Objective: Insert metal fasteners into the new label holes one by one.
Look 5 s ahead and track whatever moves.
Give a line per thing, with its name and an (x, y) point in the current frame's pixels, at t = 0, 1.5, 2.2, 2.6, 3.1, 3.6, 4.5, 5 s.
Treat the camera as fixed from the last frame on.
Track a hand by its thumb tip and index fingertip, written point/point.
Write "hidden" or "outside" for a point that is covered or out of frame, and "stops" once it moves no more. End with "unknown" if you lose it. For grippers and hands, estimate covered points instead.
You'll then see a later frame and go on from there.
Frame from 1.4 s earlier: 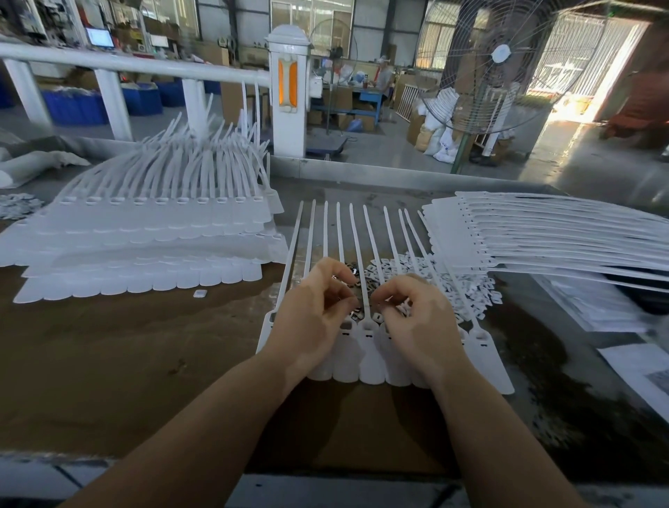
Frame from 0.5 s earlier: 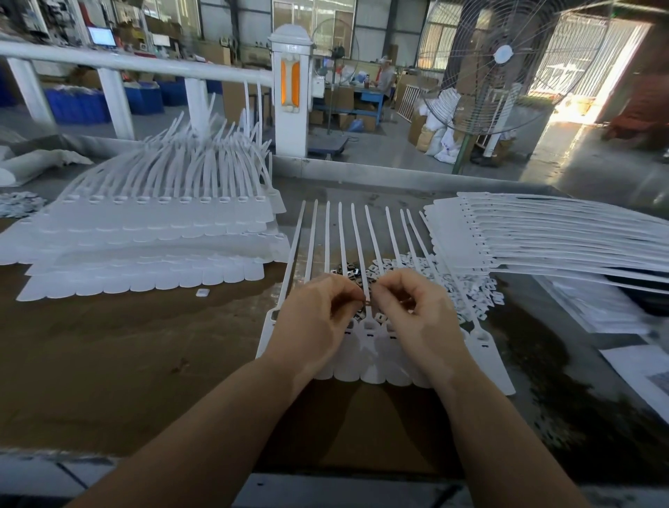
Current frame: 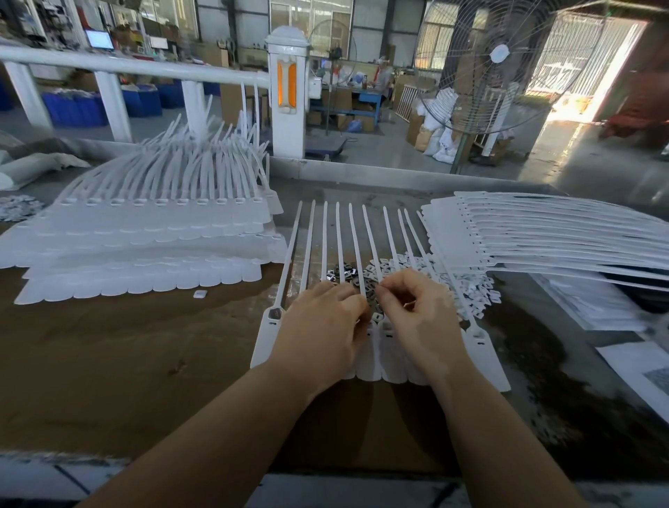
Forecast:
left hand: (371, 310)/(375, 302) (355, 319)/(374, 315) (353, 314)/(375, 313) (331, 304)/(356, 308) (338, 306)/(360, 307) (341, 302)/(353, 301) (357, 284)/(359, 286) (366, 279)/(372, 281)
right hand: (377, 289)/(374, 293) (380, 291)/(379, 297) (380, 292)/(380, 299) (381, 292)/(378, 298) (381, 293)/(378, 298) (402, 286)/(397, 287) (399, 289)/(394, 288) (395, 288)/(389, 288)

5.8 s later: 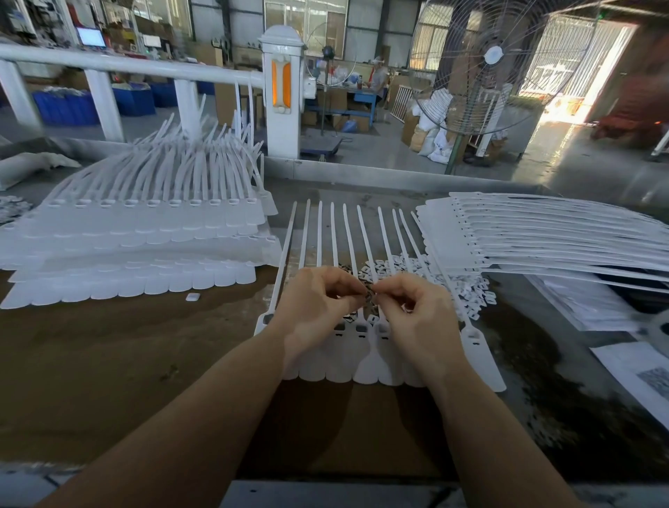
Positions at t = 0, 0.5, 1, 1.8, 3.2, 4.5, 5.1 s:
small metal fastener: (369, 292) (357, 298) (357, 302) (372, 305) (377, 330) stops
left hand: (366, 297)/(368, 290) (355, 303)/(364, 294) (356, 306)/(365, 298) (371, 302)/(378, 303) (358, 291)/(369, 288) (364, 292)/(367, 291) (364, 291)/(364, 291)
right hand: (381, 292)/(370, 288) (430, 293)/(415, 284) (404, 295)/(390, 293) stops

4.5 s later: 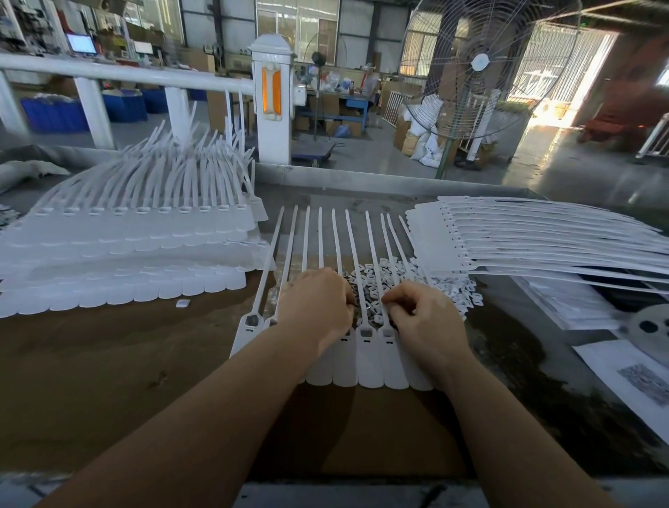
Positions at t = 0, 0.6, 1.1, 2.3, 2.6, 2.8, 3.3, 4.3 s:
small metal fastener: hidden hidden (351, 284) (345, 287) (345, 288) (349, 290) (349, 292) (386, 325)
left hand: (352, 296)/(356, 295) (353, 295)/(353, 295) (346, 284)/(357, 277) (342, 284)/(350, 279) (343, 283)/(350, 282) (351, 286)/(352, 282) (350, 292)/(353, 285) (391, 313)/(389, 322)

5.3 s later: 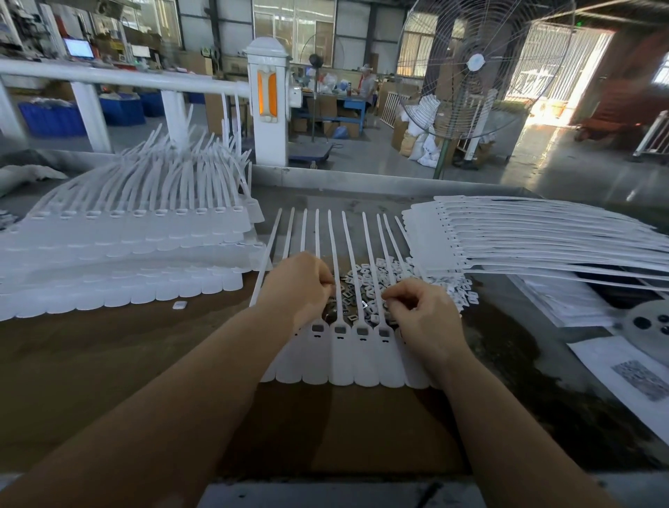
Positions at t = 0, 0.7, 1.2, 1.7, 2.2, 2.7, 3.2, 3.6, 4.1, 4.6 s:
small metal fastener: hidden hidden (327, 279) (334, 308) (334, 308) (337, 311) (351, 316) (354, 317) (356, 316) (347, 315)
left hand: (332, 279)/(338, 281) (330, 289)/(333, 286) (325, 273)/(327, 274) (333, 298)/(335, 293) (332, 304)/(335, 301) (336, 303)/(340, 300) (346, 305)/(351, 302) (353, 312)/(358, 307) (353, 311)/(358, 305) (343, 306)/(349, 305)
right hand: (389, 299)/(379, 294) (389, 299)/(380, 296) (389, 297)/(380, 295) (388, 302)/(382, 304) (386, 303)/(381, 303) (384, 303)/(378, 303) (364, 318)/(361, 315) (362, 316)/(362, 318) (365, 313)/(367, 318) (438, 278)/(428, 269)

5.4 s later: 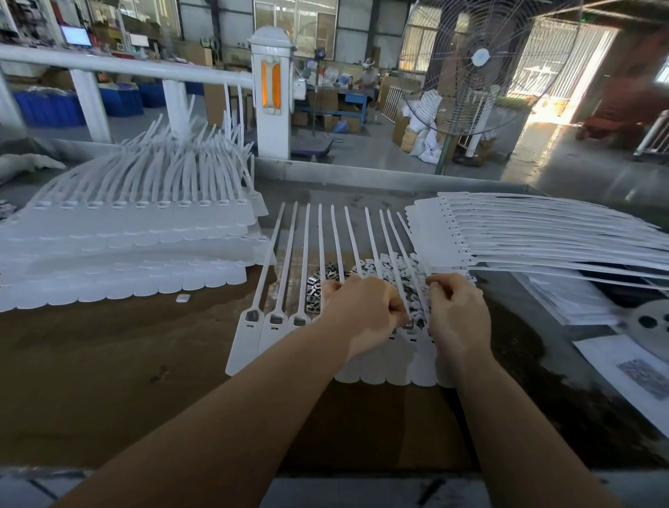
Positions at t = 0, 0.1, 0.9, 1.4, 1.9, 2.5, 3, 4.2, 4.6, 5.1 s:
small metal fastener: hidden hidden hidden hidden hidden hidden (376, 277) (443, 325) (443, 326) (434, 331)
left hand: (405, 304)/(400, 314) (408, 308)/(398, 317) (402, 317)/(403, 319) (350, 279)/(350, 281) (330, 280)/(333, 267) (336, 277)/(338, 273) (372, 273)/(378, 269) (437, 320)/(435, 318) (431, 325)/(426, 318) (351, 269)/(356, 267)
right hand: (438, 280)/(430, 276) (437, 281)/(429, 276) (439, 284)/(430, 276) (441, 282)/(430, 275) (438, 286)/(428, 277) (439, 287)/(428, 276) (442, 287)/(432, 275) (447, 288)/(443, 274) stops

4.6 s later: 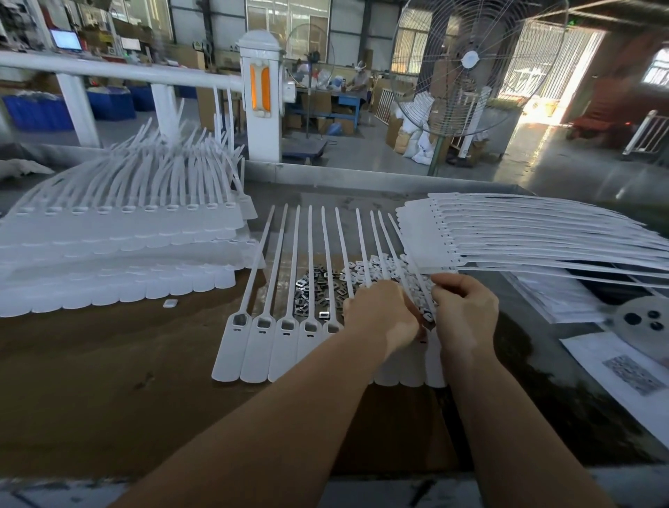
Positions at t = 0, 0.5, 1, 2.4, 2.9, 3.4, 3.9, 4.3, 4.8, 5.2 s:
strip of white plastic seal labels: (344, 323) (345, 322) (345, 322) (344, 322) (344, 322) (325, 322) stops
small metal fastener: hidden hidden (338, 278) (383, 293) (400, 299) (413, 306) (430, 318) (431, 330) (430, 333) (426, 334)
left hand: (419, 326)/(416, 319) (339, 271)/(345, 269) (336, 274)/(343, 269) (384, 293)/(385, 282) (396, 299)/(402, 291) (411, 307)/(418, 305) (428, 318)/(430, 316) (430, 330)/(427, 328) (430, 333)/(427, 324) (419, 325)/(425, 321)
right hand: (436, 290)/(430, 275) (435, 290)/(429, 275) (436, 292)/(427, 275) (450, 299)/(440, 280) (454, 297)/(439, 281) (446, 302)/(430, 283) stops

